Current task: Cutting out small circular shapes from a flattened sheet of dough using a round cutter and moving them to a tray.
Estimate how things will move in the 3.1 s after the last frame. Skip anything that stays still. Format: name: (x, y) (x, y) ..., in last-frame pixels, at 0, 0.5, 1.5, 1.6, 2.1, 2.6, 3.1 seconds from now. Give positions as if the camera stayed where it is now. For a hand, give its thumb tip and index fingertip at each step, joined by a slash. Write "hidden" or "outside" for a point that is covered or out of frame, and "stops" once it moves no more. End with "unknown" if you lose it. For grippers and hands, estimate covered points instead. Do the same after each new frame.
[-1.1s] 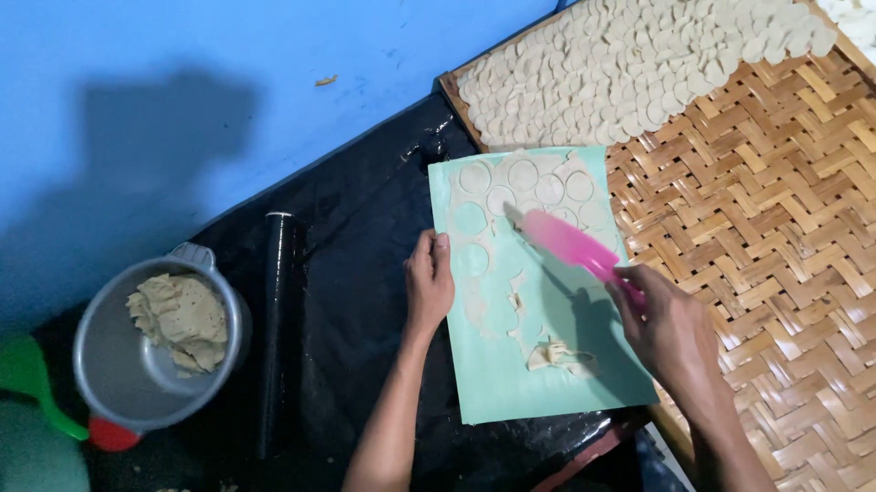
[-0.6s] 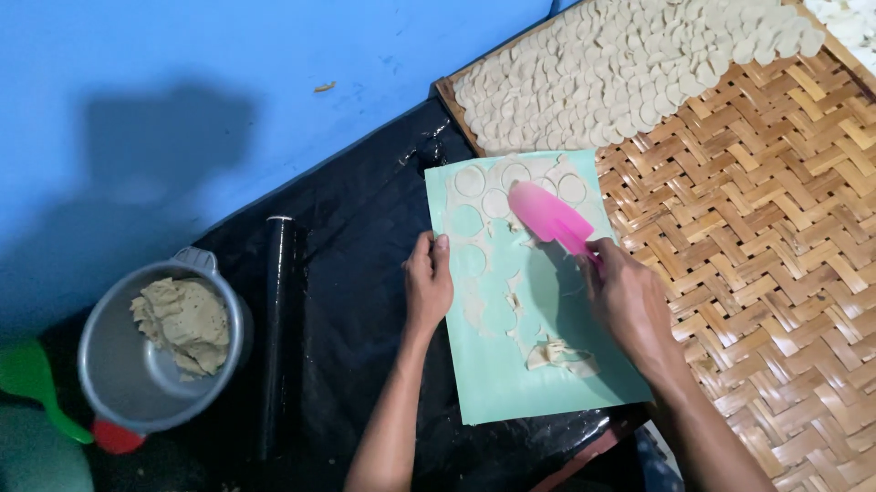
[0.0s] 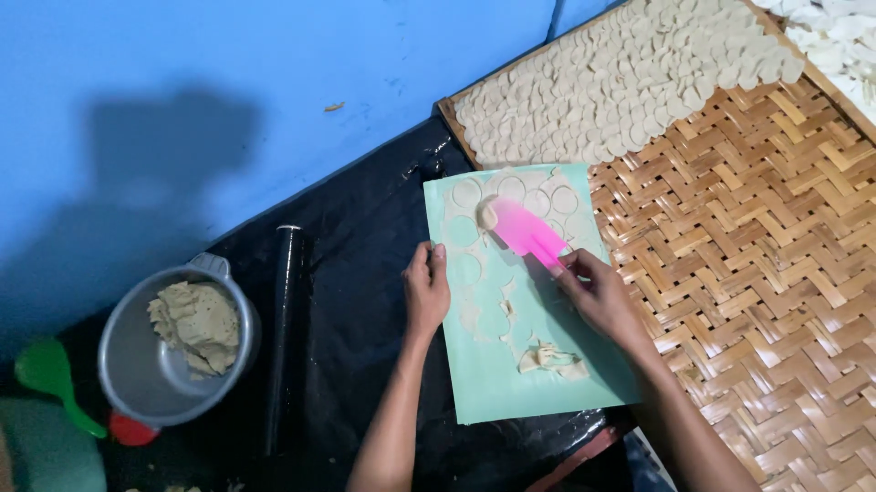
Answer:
pink spatula: (528, 234) (604, 209) (739, 118) (732, 123) (715, 203) (550, 229) (534, 227)
mint green plastic sheet: (526, 294) (522, 300) (535, 300) stops
small dough circle: (489, 216) (573, 174) (719, 87) (713, 92) hidden hidden hidden
left hand: (442, 247)/(443, 256) (448, 252)/(447, 258) (453, 248)/(456, 249) (453, 250)/(460, 247) (456, 252)/(463, 245) (466, 251)/(464, 235) (472, 252)/(462, 234)
right hand: (556, 270)/(560, 275) (617, 249)/(614, 250) (736, 152)/(754, 144) (728, 170)/(749, 151) (702, 252)/(709, 241) (566, 274)/(574, 259) (549, 262)/(556, 253)

